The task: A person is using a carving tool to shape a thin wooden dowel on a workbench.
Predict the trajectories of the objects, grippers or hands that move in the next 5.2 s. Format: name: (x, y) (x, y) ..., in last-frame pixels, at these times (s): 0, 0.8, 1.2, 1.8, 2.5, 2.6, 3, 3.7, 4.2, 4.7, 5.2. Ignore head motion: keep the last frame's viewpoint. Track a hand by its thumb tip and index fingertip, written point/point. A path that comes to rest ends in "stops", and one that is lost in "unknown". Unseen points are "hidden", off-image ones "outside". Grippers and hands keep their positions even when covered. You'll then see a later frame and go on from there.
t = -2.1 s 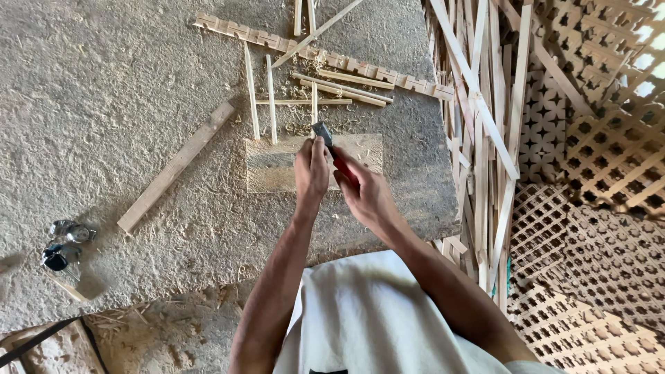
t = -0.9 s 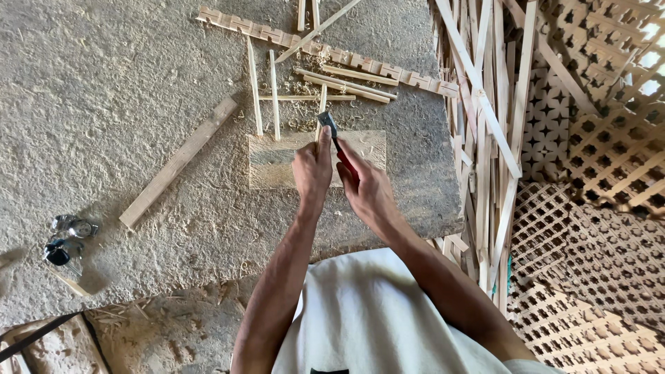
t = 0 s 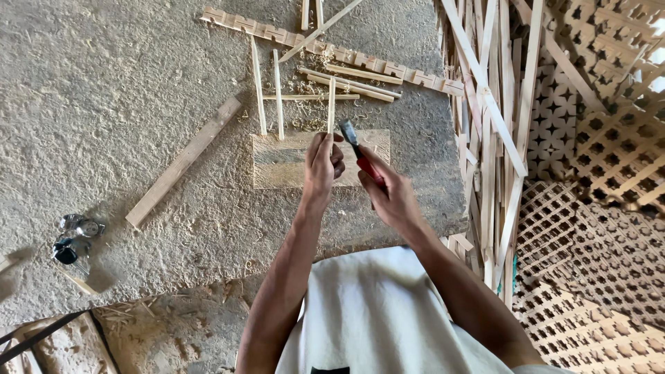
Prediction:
red-handled chisel: (361, 156) (351, 153) (351, 151) (362, 142) (355, 163) (354, 163) (351, 163) (348, 162) (345, 163) (347, 162) (344, 156)
left hand: (328, 138)/(339, 142) (338, 137)/(340, 155) (338, 135)/(342, 157) (331, 129)/(336, 154) (326, 136)/(339, 150) (328, 136)/(345, 142) (331, 135)/(339, 153) (326, 134)/(331, 160) (327, 134)/(335, 155) (328, 138)/(336, 161) (325, 135)/(335, 163)
right hand: (363, 178)/(362, 152) (354, 176)/(351, 148) (354, 173)/(350, 147) (360, 164)/(360, 136) (358, 184)/(355, 158) (358, 185)/(355, 158) (357, 189)/(352, 162) (351, 184)/(346, 157) (350, 186)/(346, 161) (350, 182)/(345, 158) (347, 176)/(343, 151)

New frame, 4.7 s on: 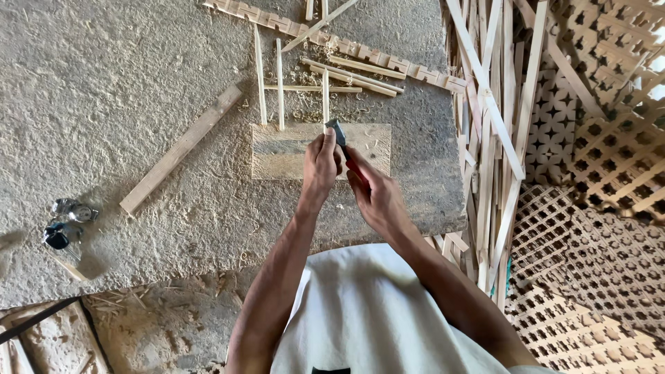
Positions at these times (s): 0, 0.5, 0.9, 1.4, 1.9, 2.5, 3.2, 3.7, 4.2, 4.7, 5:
left hand: (329, 130)/(336, 154) (326, 127)/(334, 155) (326, 126)/(334, 145) (326, 125)/(335, 146) (326, 125)/(335, 141) (327, 124)/(335, 150) (325, 120)/(337, 147) (325, 128)/(332, 140) (326, 130)/(330, 142) (329, 130)/(338, 148) (336, 128)/(343, 151)
right hand: (349, 175)/(345, 150) (347, 169)/(344, 144) (344, 177)/(339, 153) (346, 169)/(340, 146) (346, 172)/(340, 149) (346, 167)/(341, 143) (346, 162)/(342, 139) (353, 172)/(348, 148) (348, 173)/(343, 149) (352, 172)/(345, 148) (353, 167)/(347, 141)

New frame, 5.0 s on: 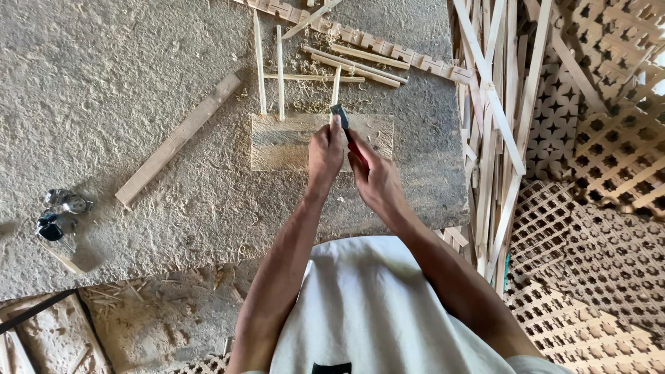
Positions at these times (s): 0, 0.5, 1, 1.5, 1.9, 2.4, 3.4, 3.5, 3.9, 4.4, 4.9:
red-handled chisel: (350, 141) (347, 153) (347, 154) (347, 153) (345, 151) (344, 152) (342, 141) (345, 140) (388, 147) (363, 151) (351, 145)
left hand: (337, 119)/(344, 143) (330, 125)/(345, 128) (328, 126)/(339, 130) (329, 125)/(337, 135) (326, 125)/(336, 134) (324, 126)/(333, 138) (324, 115)/(338, 141) (316, 116)/(331, 139) (320, 122)/(334, 137) (326, 121)/(338, 128) (329, 115)/(334, 131)
right hand: (354, 159)/(349, 132) (354, 173)/(348, 148) (355, 172)/(351, 148) (354, 172)/(347, 148) (352, 172)/(345, 148) (346, 169)/(340, 143) (348, 160)/(342, 132) (349, 158)/(345, 132) (387, 161)/(387, 138) (363, 169)/(365, 142) (353, 159)/(353, 134)

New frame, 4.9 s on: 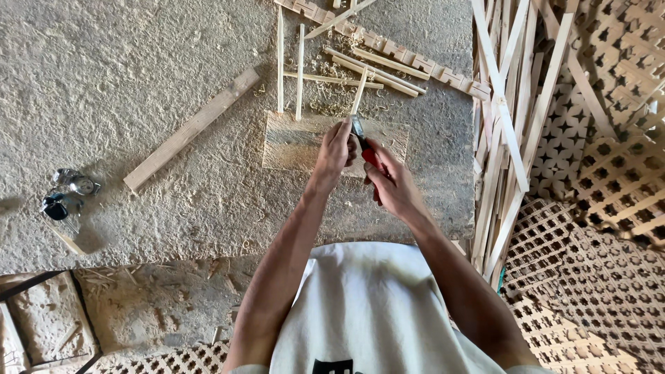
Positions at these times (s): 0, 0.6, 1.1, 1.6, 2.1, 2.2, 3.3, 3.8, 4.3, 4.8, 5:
red-handled chisel: (367, 152) (361, 149) (361, 146) (363, 135) (366, 135) (367, 135) (370, 134) (384, 134) (374, 133) stops
thin wooden dowel: (356, 103) (353, 98) (353, 92) (352, 88) (354, 79) (354, 77) (360, 70) (353, 72) (358, 69) stops
left hand: (347, 119)/(350, 136) (345, 118)/(348, 132) (346, 117)/(351, 128) (349, 108)/(352, 128) (352, 104)/(353, 124) (352, 103)/(352, 121) (359, 92)/(362, 120) (346, 102)/(359, 101) (359, 101)/(357, 111) stops
right hand: (367, 165)/(369, 141) (363, 164)/(365, 138) (362, 164)/(361, 136) (364, 155)/(364, 124) (368, 153)/(368, 124) (368, 154)/(368, 125) (366, 153)/(368, 118) (383, 154)/(387, 124) (373, 155)/(376, 123) (370, 153)/(375, 123) (367, 154)/(374, 121)

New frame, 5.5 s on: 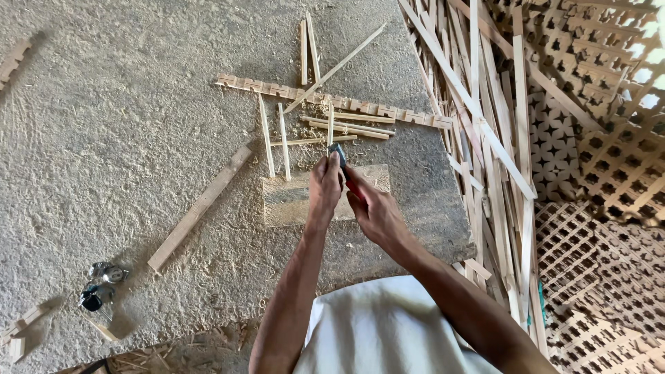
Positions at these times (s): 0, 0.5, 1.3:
red-handled chisel: (348, 178) (359, 168) (379, 167)
thin wooden dowel: (330, 133) (328, 140) (327, 151)
left hand: (333, 153)/(338, 173) (327, 159)/(338, 177) (325, 174)/(319, 158)
right hand: (348, 198)/(344, 168) (356, 187)/(360, 160) (415, 167)/(416, 132)

